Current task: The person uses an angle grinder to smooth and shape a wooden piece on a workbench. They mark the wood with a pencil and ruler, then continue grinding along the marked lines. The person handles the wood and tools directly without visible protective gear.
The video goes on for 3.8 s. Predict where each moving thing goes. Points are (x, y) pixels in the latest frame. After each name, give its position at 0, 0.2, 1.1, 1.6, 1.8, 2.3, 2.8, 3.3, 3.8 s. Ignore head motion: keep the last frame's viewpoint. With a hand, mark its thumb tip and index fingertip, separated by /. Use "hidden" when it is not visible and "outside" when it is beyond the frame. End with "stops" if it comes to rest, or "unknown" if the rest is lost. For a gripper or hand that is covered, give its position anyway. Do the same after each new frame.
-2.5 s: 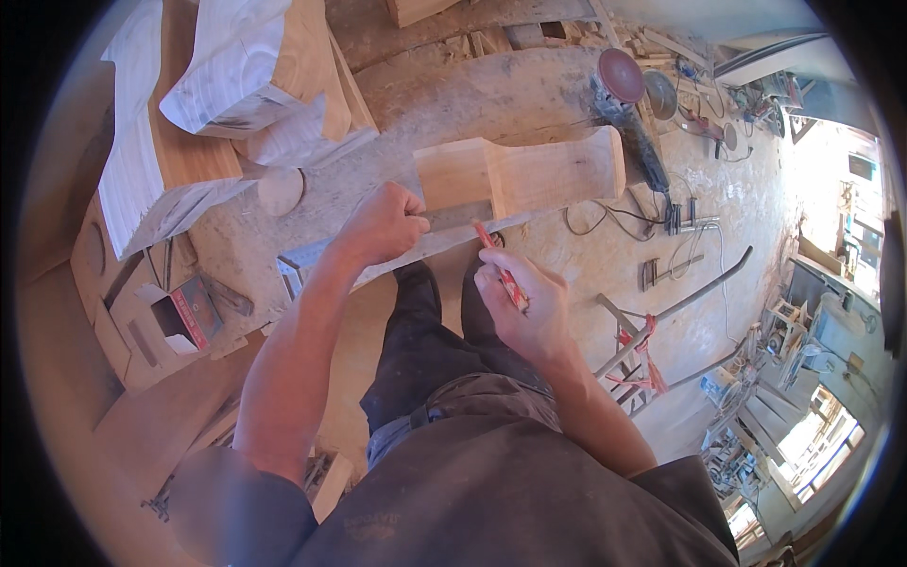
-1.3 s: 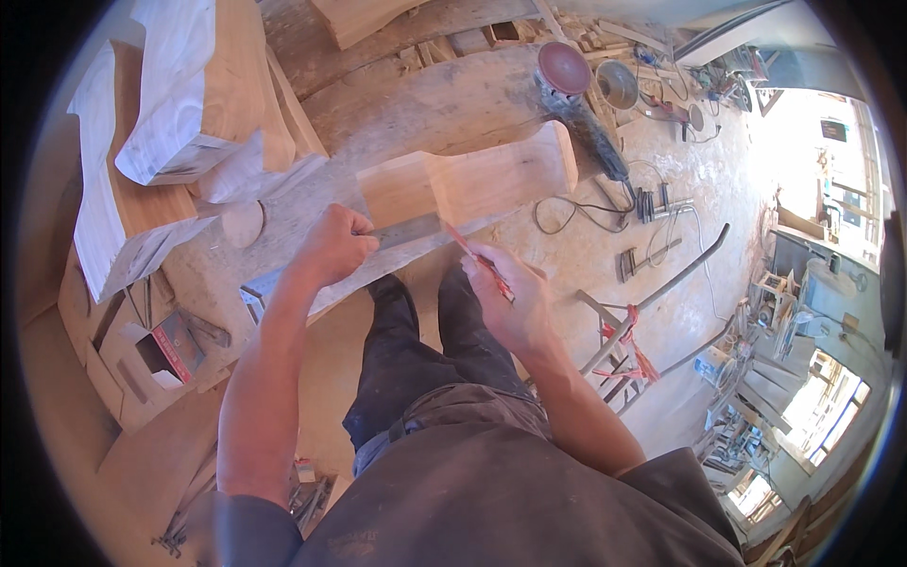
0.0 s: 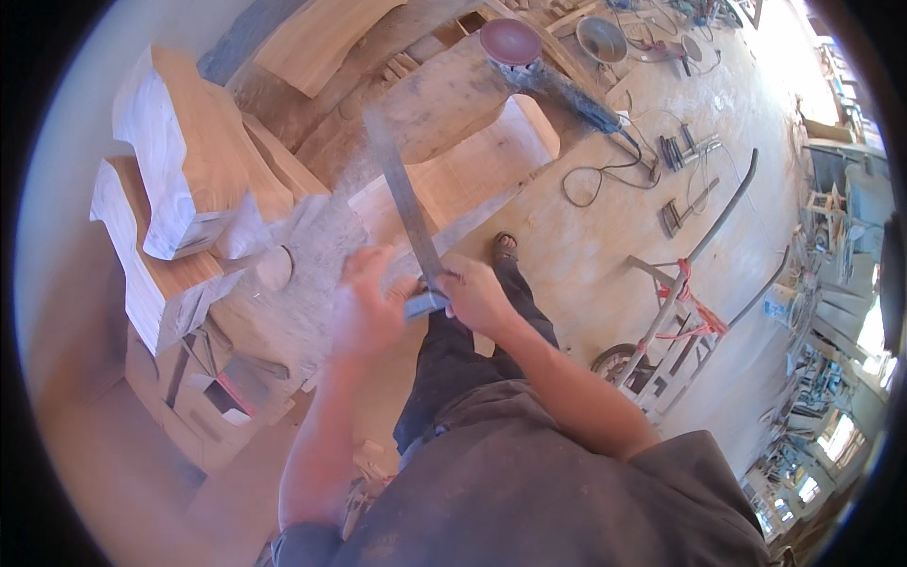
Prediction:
steel try square: (405, 210) (389, 187) (390, 179) (389, 178) (391, 179) (391, 177) (388, 173) (391, 173) (378, 207)
red pencil: hidden hidden (479, 329) (480, 284) (491, 275) (483, 266) (421, 195) (410, 183) (468, 203)
left hand: (404, 280)/(392, 256) (414, 293)/(412, 268) (418, 280)/(419, 265) (412, 284)/(419, 266) (412, 284)/(420, 265) (418, 284)/(422, 255) (419, 282)/(422, 257) (417, 279)/(422, 255) (407, 306)/(409, 280)
right hand: (439, 278)/(438, 283) (427, 245)/(427, 251) (510, 268)/(480, 301) (500, 280)/(481, 280) (490, 278)/(488, 261) (484, 275)/(481, 253) (428, 204)/(422, 185) (419, 196)/(412, 183) (485, 246)/(472, 221)

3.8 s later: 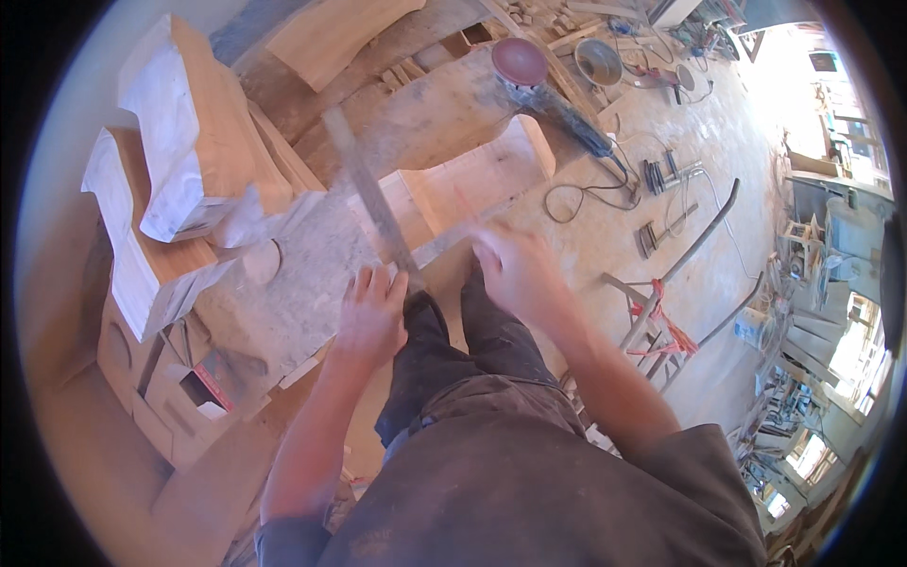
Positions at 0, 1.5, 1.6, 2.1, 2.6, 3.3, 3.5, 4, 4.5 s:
steel try square: (377, 207) (332, 280) (330, 264) (323, 259) (376, 231) (371, 255) (333, 260) stops
red pencil: (468, 213) (439, 173) (424, 183) (420, 190) (438, 182) (446, 177) (443, 174) (431, 188) (430, 190)
left hand: (395, 307)/(401, 282) (287, 356)/(296, 347) (289, 335)/(298, 328) (357, 250)/(347, 219) (373, 216)/(384, 224) (377, 254)/(373, 237) (371, 240)/(362, 214) stops
right hand: (480, 255)/(470, 230) (447, 233)/(420, 175) (437, 240)/(407, 188) (434, 234)/(403, 193) (446, 231)/(419, 191) (446, 233)/(427, 183) (437, 231)/(416, 179) (436, 238)/(409, 196) (435, 243)/(408, 198)

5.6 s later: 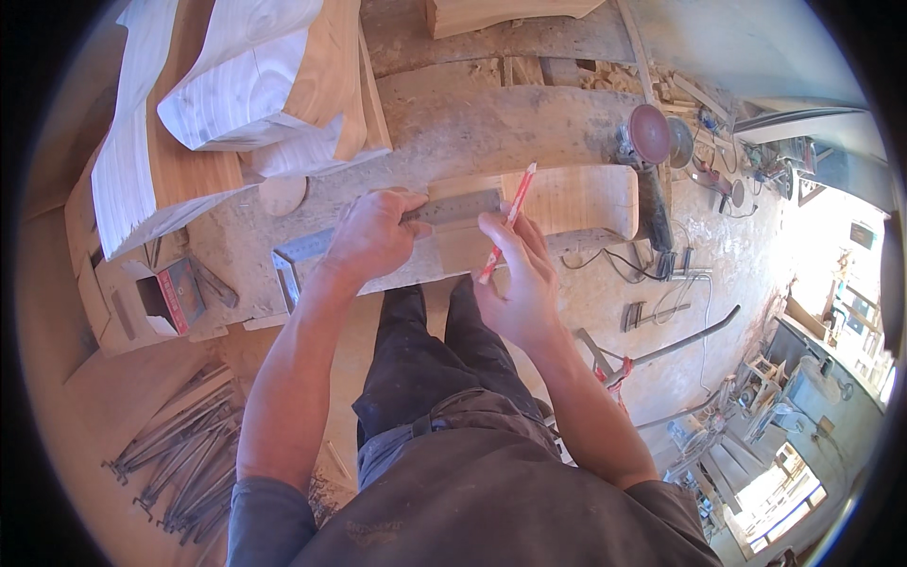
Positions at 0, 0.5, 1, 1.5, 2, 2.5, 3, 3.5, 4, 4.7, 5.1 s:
steel try square: (363, 228) (362, 228) (361, 226) (362, 220) (400, 300) (463, 235) (468, 239) stops
red pencil: (510, 223) (536, 252) (536, 249) (526, 244) (517, 313) (509, 314) (540, 325) (546, 328) (533, 288) (522, 251) (527, 273)
left hand: (421, 229)/(418, 204) (421, 228)/(416, 199) (417, 226)/(415, 198) (417, 225)/(415, 196) (475, 352)/(496, 335) (429, 186)/(423, 150) (438, 177)/(435, 139) stops
right hand: (487, 268)/(488, 222) (524, 266)/(526, 249) (527, 257)/(532, 233) (519, 255)/(524, 232) (507, 350)/(505, 336) (489, 328)/(491, 321) (518, 333)/(530, 315) (524, 340)/(535, 318) (528, 300)/(536, 270) (524, 263)/(518, 246) (521, 337)/(514, 319)

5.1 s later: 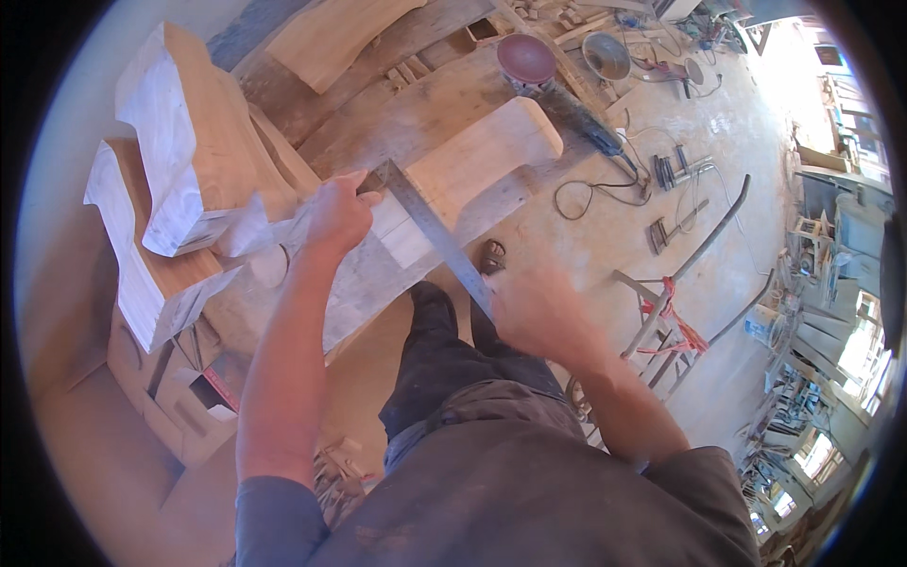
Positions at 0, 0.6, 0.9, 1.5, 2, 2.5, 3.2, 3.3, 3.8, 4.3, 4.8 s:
steel try square: (437, 231) (330, 265) (335, 260) (335, 257) (337, 257) (340, 255) (273, 301) (265, 309) (258, 305) stops
red pencil: (464, 233) (493, 259) (432, 204) (436, 202) (433, 200) (432, 200) (393, 291) (380, 298) hidden hidden hidden
left hand: (375, 196)/(360, 172) (285, 321)/(292, 327) (303, 325)/(311, 333) (303, 318)/(310, 322) (307, 316)/(313, 324) (312, 316)/(317, 315) (271, 337)/(274, 338) (263, 344)/(264, 342) (289, 373)/(272, 371) (366, 321)/(339, 325) (321, 377)/(298, 375)
right hand: (495, 293)/(487, 280) (482, 302)/(482, 261) (437, 251)/(424, 202) (449, 245)/(429, 200) (448, 242)/(426, 202) (445, 239)/(426, 197) (424, 333)/(398, 314) (412, 336)/(384, 319) (398, 315)/(370, 290) (578, 164)/(584, 123) (575, 137)/(571, 108)

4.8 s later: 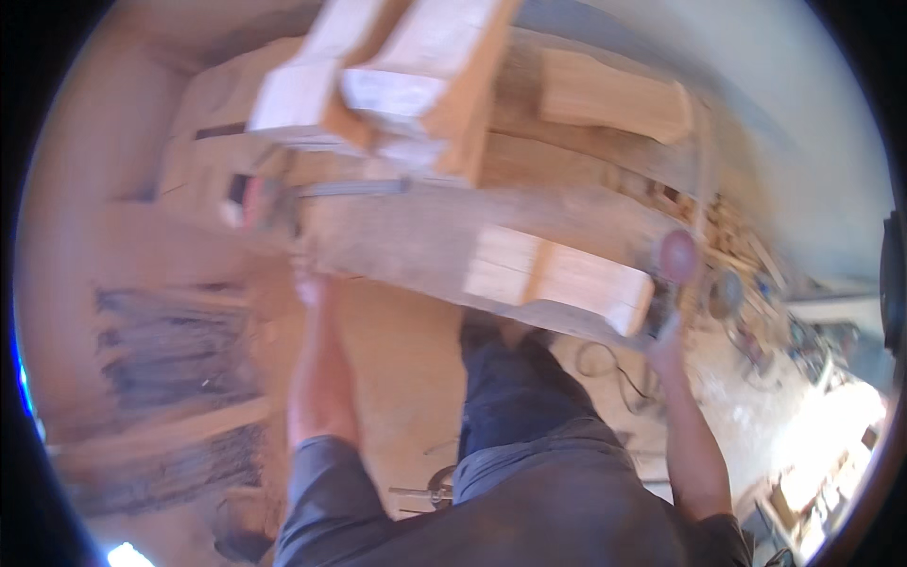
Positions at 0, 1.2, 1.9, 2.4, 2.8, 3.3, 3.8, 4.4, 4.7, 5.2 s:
curved wooden leg with pencil marks: (558, 278) (559, 275) (632, 290) stops
angle grinder with sanding disc: (663, 295) (664, 347) (677, 387) (688, 370) (689, 379) (656, 348) (639, 354) (641, 331) (642, 353) (644, 335)
left hand: (308, 273)/(295, 253) (459, 219)/(475, 214) (520, 273)/(524, 272) (664, 406)/(654, 380) (660, 378)/(653, 378) (641, 372)/(636, 365) (625, 386)/(618, 378) (625, 369)/(618, 364) (624, 386)/(616, 378) (627, 373)/(618, 368)
right hand: (641, 326)/(660, 307) (624, 391)/(646, 382) (623, 433)/(632, 408) (623, 431)/(625, 397) (640, 443)/(618, 410) (605, 418)/(600, 388) (579, 421)/(579, 399) (575, 407)/(575, 390) (573, 421)/(575, 399) (575, 411)/(577, 389)

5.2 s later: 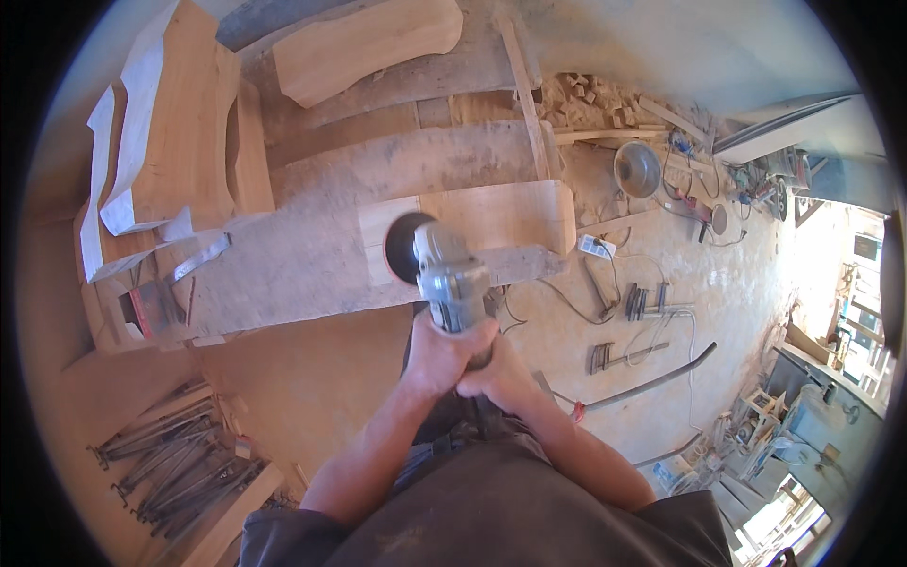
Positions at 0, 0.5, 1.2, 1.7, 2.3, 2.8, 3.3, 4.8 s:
angle grinder with sanding disc: (452, 285) (448, 262) (497, 305) (463, 317) (459, 320) (449, 273) (446, 270) (524, 328)
left hand: (492, 323)/(486, 319) (487, 307)/(482, 303) (526, 344)/(515, 330) (500, 359)/(492, 349) (496, 357)/(489, 349) (489, 312)/(483, 303) (486, 313)/(481, 303) (547, 368)/(528, 347)
right hand: (456, 383)/(456, 356) (454, 367)/(454, 348) (491, 399)/(487, 368) (471, 414)/(469, 381) (462, 409)/(463, 371) (452, 374)/(453, 352) (453, 372)/(453, 344) (506, 417)/(504, 382)

